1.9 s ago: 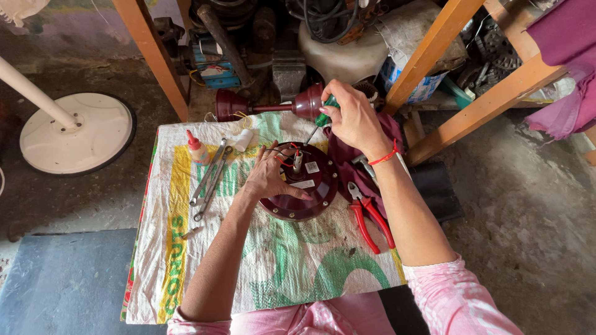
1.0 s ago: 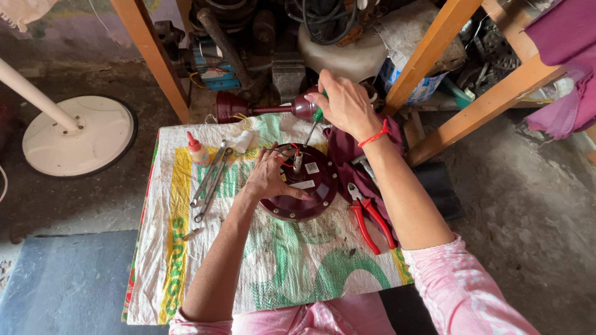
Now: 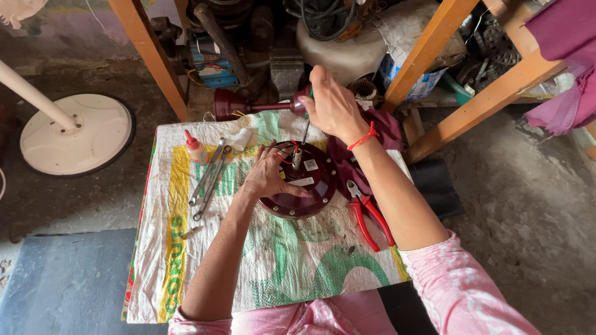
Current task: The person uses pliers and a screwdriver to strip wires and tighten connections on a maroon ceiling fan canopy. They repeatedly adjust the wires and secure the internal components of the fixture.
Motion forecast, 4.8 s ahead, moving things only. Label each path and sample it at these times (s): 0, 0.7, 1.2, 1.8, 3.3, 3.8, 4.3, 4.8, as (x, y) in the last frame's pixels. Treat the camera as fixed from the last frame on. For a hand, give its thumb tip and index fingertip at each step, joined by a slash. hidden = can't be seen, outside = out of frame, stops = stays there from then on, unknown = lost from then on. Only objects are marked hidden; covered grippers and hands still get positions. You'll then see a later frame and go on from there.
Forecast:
green-handled screwdriver: (309, 115) (310, 113) (309, 112) (327, 123) (310, 110) (301, 115) stops
left hand: (307, 201)/(295, 148) (307, 199)/(295, 146) (306, 202)/(296, 150) (325, 182)/(278, 146) (307, 174)/(290, 157) stops
right hand: (306, 98)/(319, 82) (302, 94)/(318, 82) (301, 95)/(314, 83) (316, 97)/(340, 95) (316, 97)/(321, 87) (301, 102)/(305, 91) (303, 102)/(307, 91) (304, 103)/(309, 93)

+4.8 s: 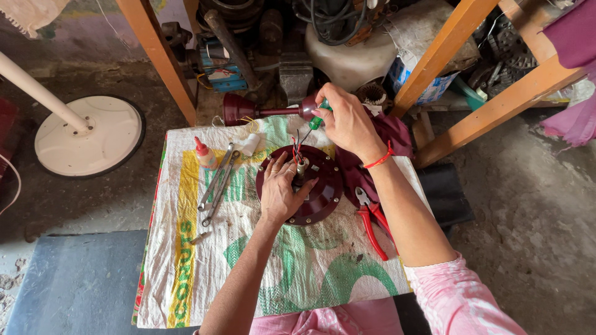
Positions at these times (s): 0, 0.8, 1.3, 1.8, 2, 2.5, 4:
green-handled screwdriver: (315, 123) (307, 118) (303, 120) (304, 117) (305, 119) (338, 130) (358, 159)
left hand: (315, 181)/(303, 162) (312, 180)/(302, 164) (314, 180)/(301, 163) (314, 180)/(304, 163) (314, 179)/(304, 161) (305, 191)/(311, 167) (319, 204)/(297, 149)
right hand: (315, 110)/(321, 99) (295, 95)/(320, 91) (298, 98)/(308, 91) (302, 100)/(308, 86) (302, 99)/(309, 91) (325, 105)/(352, 103) (357, 148)/(366, 139)

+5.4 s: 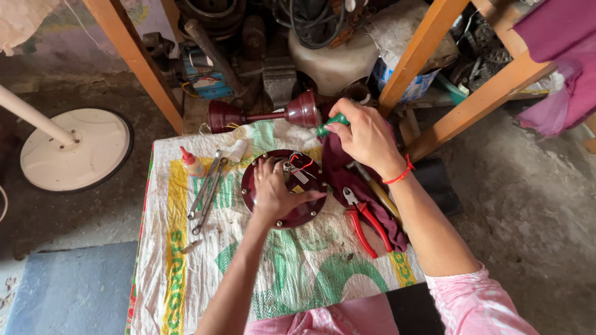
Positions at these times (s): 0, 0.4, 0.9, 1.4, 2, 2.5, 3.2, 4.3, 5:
green-handled screwdriver: (322, 131) (314, 132) (314, 132) (306, 128) (310, 124) (312, 130) (316, 120) (311, 135) (308, 135)
left hand: (317, 197)/(283, 157) (312, 195)/(279, 163) (310, 197)/(280, 163) (311, 196)/(281, 164) (311, 198)/(280, 166) (311, 198)/(280, 165) (313, 200)/(271, 168) (301, 188)/(279, 169) (301, 189)/(281, 172)
right hand: (328, 122)/(336, 113) (315, 120)/(321, 114) (314, 122)/(320, 115) (310, 120)/(308, 111) (309, 105)/(318, 94) (303, 105)/(326, 104) (322, 108)/(331, 102) (313, 123)/(316, 118) (313, 125)/(314, 118)

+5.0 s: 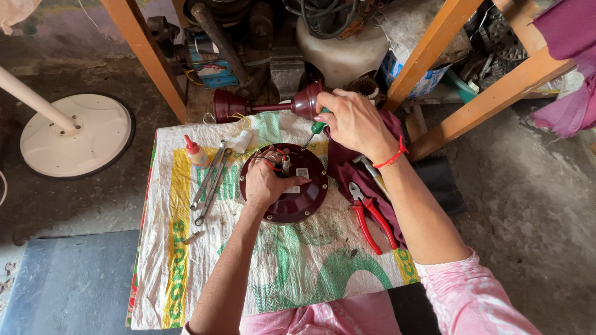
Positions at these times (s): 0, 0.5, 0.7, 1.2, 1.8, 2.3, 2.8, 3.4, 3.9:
green-handled screwdriver: (318, 127) (310, 125) (318, 123) (312, 125) (309, 127) (310, 128) (331, 127) (328, 130) (315, 134)
left hand: (308, 182)/(288, 164) (308, 184)/(287, 161) (306, 183)/(286, 161) (309, 185)/(288, 159) (309, 186)/(286, 155) (307, 182)/(287, 161) (302, 175)/(273, 162) (307, 183)/(274, 161) (297, 187)/(292, 167)
right hand: (323, 116)/(324, 110) (318, 112)/(322, 101) (322, 107)/(339, 101) (316, 117)/(314, 106) (309, 114)/(316, 100) (304, 109)/(324, 104) (326, 108)/(345, 106) (328, 120)/(338, 109) (316, 127)/(323, 115)

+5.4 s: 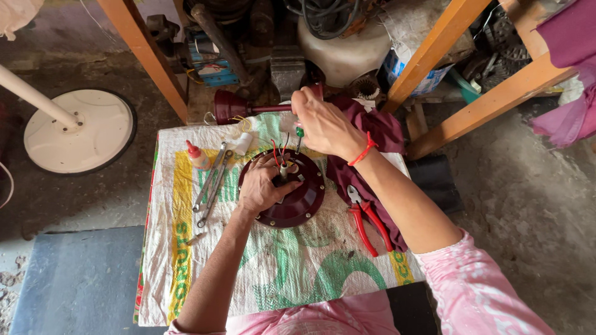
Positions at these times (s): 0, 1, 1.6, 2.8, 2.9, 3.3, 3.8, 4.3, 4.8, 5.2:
green-handled screwdriver: (300, 131) (326, 127) (308, 129) (311, 136) (311, 136) (308, 129) (303, 125) (307, 124) (305, 127) (302, 126)
left hand: (299, 185)/(296, 169) (319, 181)/(278, 153) (312, 180)/(266, 156) (305, 187)/(283, 157) (305, 187)/(283, 157) (304, 187)/(283, 157) (305, 187)/(288, 171) stops
right hand: (306, 124)/(303, 109) (320, 106)/(338, 106) (313, 120)/(317, 109) (314, 125)/(318, 118) (314, 125)/(318, 118) (301, 112)/(312, 105) (301, 115)/(303, 101) (307, 104)/(318, 91) (296, 107)/(310, 100) (299, 109)/(299, 93)

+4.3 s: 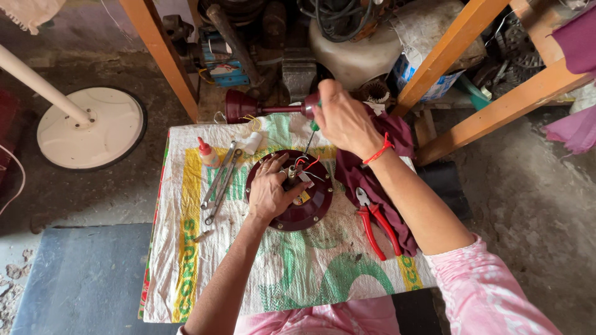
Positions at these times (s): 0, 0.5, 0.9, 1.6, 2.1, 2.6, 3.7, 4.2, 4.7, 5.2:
green-handled screwdriver: (315, 126) (313, 128) (310, 127) (324, 132) (344, 170) (338, 185) (322, 137) stops
left hand: (309, 186)/(298, 169) (308, 185)/(295, 169) (308, 186)/(294, 171) (310, 196)/(301, 168) (301, 175)/(280, 148) (300, 170)/(278, 153) (299, 175)/(299, 163) stops
right hand: (315, 105)/(326, 93) (304, 109)/(318, 102) (307, 110)/(308, 94) (319, 113)/(336, 105) (334, 144)/(344, 146) (340, 175)/(344, 164) (318, 124)/(334, 115) (322, 128)/(337, 117) (321, 128)/(333, 118) (336, 130)/(328, 120)

